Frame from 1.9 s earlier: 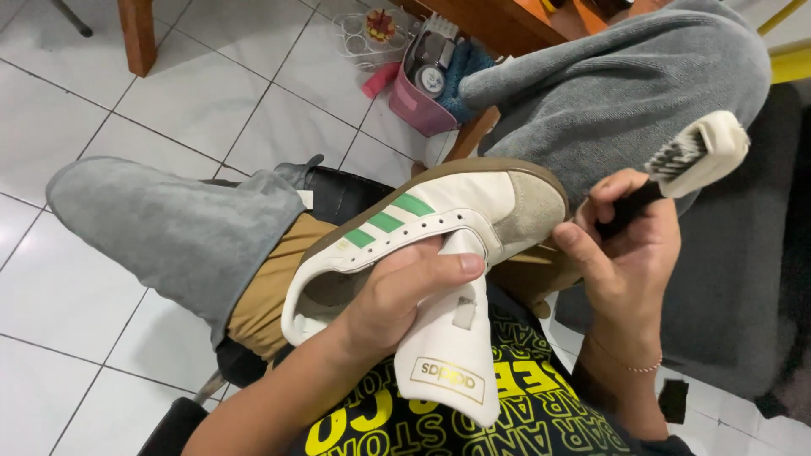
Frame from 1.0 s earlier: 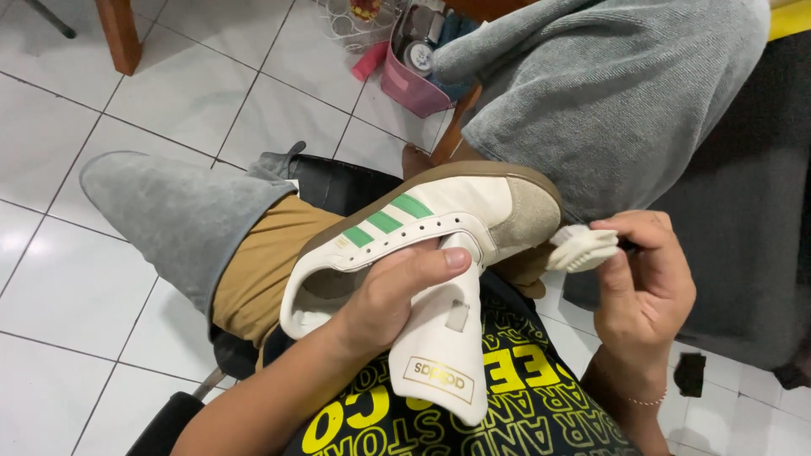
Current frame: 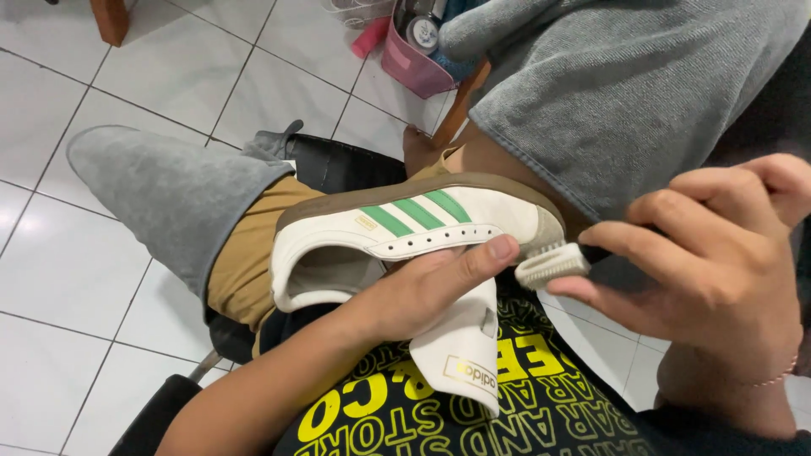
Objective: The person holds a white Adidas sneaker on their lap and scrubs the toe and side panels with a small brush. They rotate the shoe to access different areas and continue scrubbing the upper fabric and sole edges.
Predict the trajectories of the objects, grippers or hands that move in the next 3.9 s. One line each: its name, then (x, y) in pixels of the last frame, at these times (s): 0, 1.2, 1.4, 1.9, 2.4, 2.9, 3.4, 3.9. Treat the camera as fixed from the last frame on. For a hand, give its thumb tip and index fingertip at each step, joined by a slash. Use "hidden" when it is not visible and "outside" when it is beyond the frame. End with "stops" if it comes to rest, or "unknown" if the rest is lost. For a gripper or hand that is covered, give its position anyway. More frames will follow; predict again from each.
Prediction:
small white brush with black handle: (565, 261) (562, 236) (554, 240) (540, 256) (552, 246) (568, 228) (545, 262) (576, 223)
left hand: (511, 239)/(555, 255) (504, 214)/(531, 267) (504, 213)/(531, 270) (501, 214)/(534, 266) (499, 210)/(534, 254) (502, 212)/(524, 270) (502, 211)/(523, 264) (499, 210)/(523, 259)
right hand: (540, 277)/(596, 242) (531, 264)/(577, 220) (532, 260)/(576, 213) (511, 280)/(558, 234) (529, 269)/(576, 223) (544, 249)/(587, 207) (528, 285)/(560, 238) (550, 237)/(602, 209)

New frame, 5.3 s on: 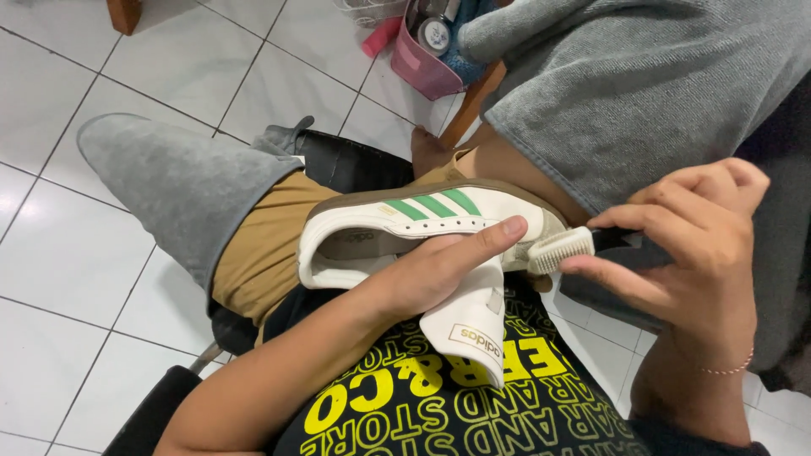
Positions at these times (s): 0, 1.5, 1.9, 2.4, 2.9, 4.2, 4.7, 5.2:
small white brush with black handle: (580, 246) (551, 260) (570, 248) (556, 259) (558, 258) (562, 258) (555, 262) (588, 231)
left hand: (520, 220)/(547, 281) (520, 222)/(529, 282) (518, 219)/(540, 282) (519, 219)/(536, 280) (519, 218)/(539, 274) (519, 221)/(534, 276) (520, 222)/(519, 284) (518, 219)/(531, 281)
right hand: (557, 262)/(600, 227) (527, 280)/(569, 240) (544, 266)/(587, 228) (532, 277)/(576, 241) (537, 275)/(578, 239) (540, 273)/(580, 238) (531, 280)/(573, 245) (557, 249)/(606, 221)

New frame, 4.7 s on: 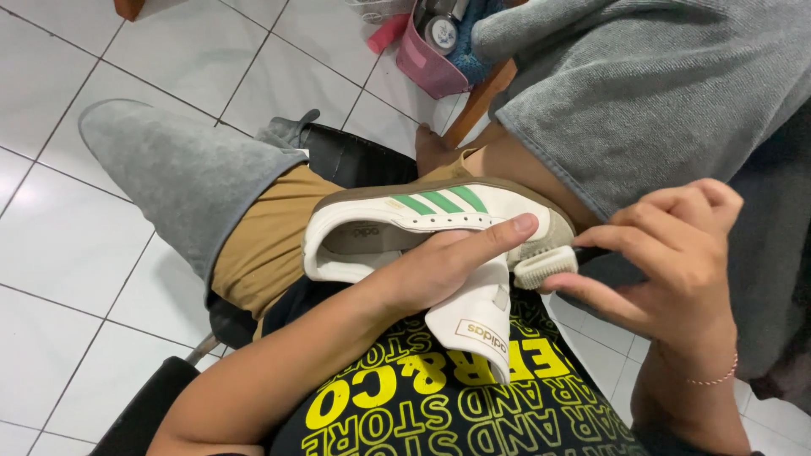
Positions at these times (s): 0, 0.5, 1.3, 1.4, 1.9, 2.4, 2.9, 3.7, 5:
small white brush with black handle: (563, 262) (598, 232) (554, 263) (591, 234) (553, 267) (637, 228) (607, 255) (655, 228) (622, 245)
left hand: (532, 220)/(527, 283) (530, 217)/(538, 280) (526, 217)/(539, 268) (522, 212)/(545, 268) (522, 212)/(545, 263) (531, 240)/(550, 251) (535, 243)/(555, 260) (517, 226)/(535, 236) (486, 214)/(523, 225)
right hand: (538, 280)/(582, 245) (565, 249)/(616, 222) (528, 278)/(576, 243) (563, 246)/(613, 217) (527, 285)/(574, 247) (604, 242)/(664, 209) (584, 273)/(625, 234) (628, 237)/(671, 213) (595, 268)/(640, 234)

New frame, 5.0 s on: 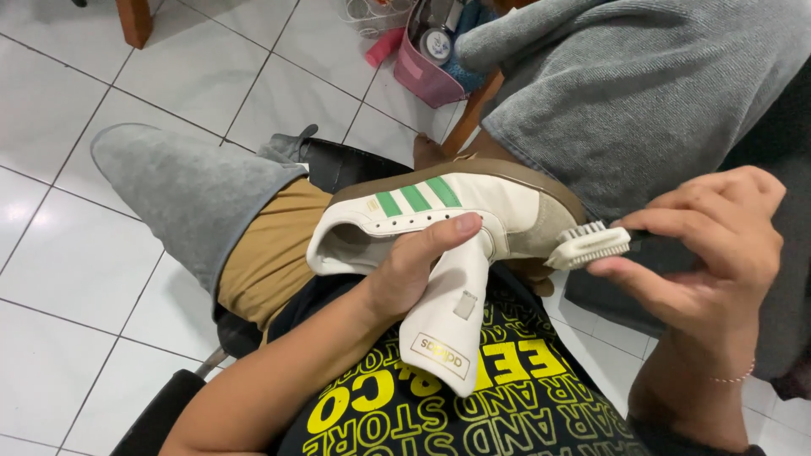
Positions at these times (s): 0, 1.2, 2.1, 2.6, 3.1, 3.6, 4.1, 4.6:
white Adidas sneaker with green stripes: (441, 224) (439, 217) (438, 217) (440, 248) (444, 247) (477, 229) (500, 230) (536, 250)
small white brush with black handle: (608, 242) (606, 246) (604, 257) (661, 224) (517, 217) (575, 218) (572, 246) (654, 252)
left hand: (473, 216)/(510, 226) (466, 201)/(503, 195) (478, 213)/(495, 222) (528, 273)/(553, 276) (539, 307)/(558, 278) (553, 291)/(491, 256) (556, 266)/(542, 233) (573, 321)/(561, 283)
right hand: (583, 265)/(625, 230) (584, 260)/(622, 245) (584, 280)/(616, 248) (643, 237)/(667, 211) (507, 229)/(534, 205) (558, 236)/(592, 206) (575, 258)/(585, 233) (610, 322)/(617, 247)

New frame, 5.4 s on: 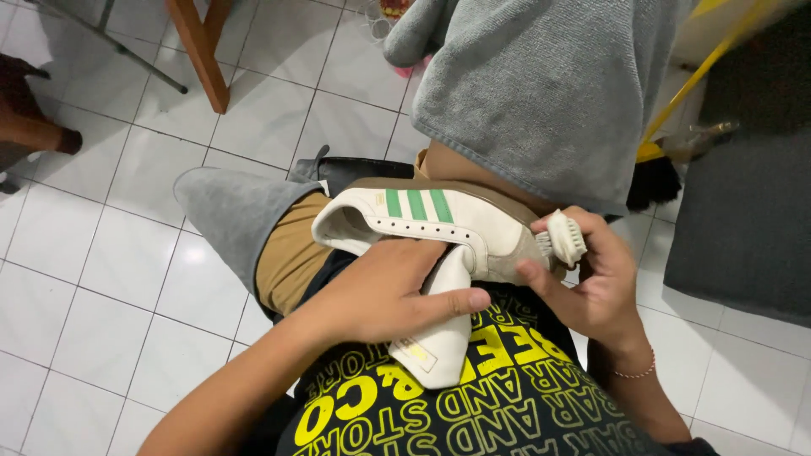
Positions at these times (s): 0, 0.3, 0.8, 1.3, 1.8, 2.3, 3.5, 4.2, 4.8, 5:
white Adidas sneaker with green stripes: (441, 237) (439, 234) (569, 227) outside outside (707, 364) (416, 240) (409, 242) (401, 237) (401, 235)
small white brush with black handle: (565, 242) (581, 230) (741, 255) outside outside outside (519, 284) (503, 282) (517, 277) (535, 238)
left hand: (484, 297)/(471, 253) (477, 306)/(496, 218) (676, 363)/(711, 302) outside outside outside (469, 222)/(461, 285) (465, 210)/(494, 282) (467, 199)/(497, 262) (470, 198)/(501, 256)
right hand: (524, 265)/(540, 234) (523, 258)/(538, 223) (672, 320)/(718, 217) outside outside outside (528, 266)/(546, 263) (506, 253)/(534, 262) (523, 264)/(538, 251) (542, 220)/(552, 203)

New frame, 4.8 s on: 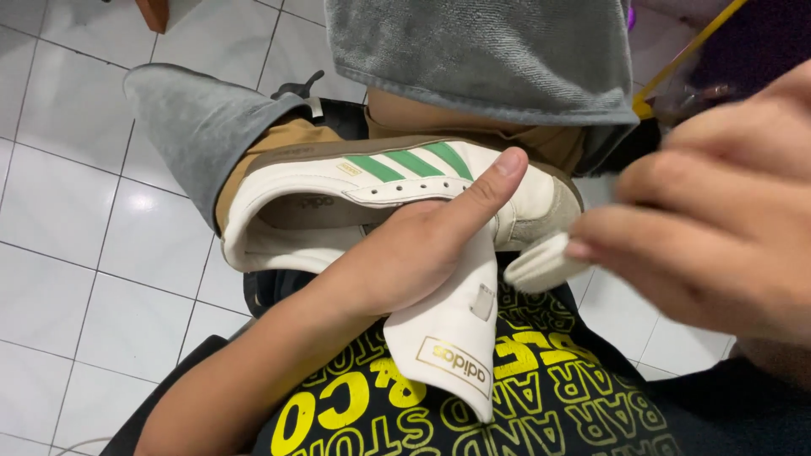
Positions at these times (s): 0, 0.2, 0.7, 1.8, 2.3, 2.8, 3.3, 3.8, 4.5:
small white brush with black handle: (553, 257) (578, 207) (534, 269) (560, 247) (588, 250) (544, 243) (608, 187) (587, 229) (570, 238)
left hand: (514, 155)/(514, 232) (519, 153)/(518, 225) (517, 155)/(519, 232) (510, 160)/(513, 222) (513, 156)/(522, 225) (513, 159)/(520, 220) (506, 173)/(511, 218) stops
right hand: (565, 242)/(581, 225) (591, 186)/(604, 163) (538, 247)/(565, 233) (570, 231)/(579, 221) (606, 238)/(615, 232) (554, 222)/(583, 230) (624, 164)/(630, 151) (597, 200)/(598, 188) (579, 214)/(582, 205)

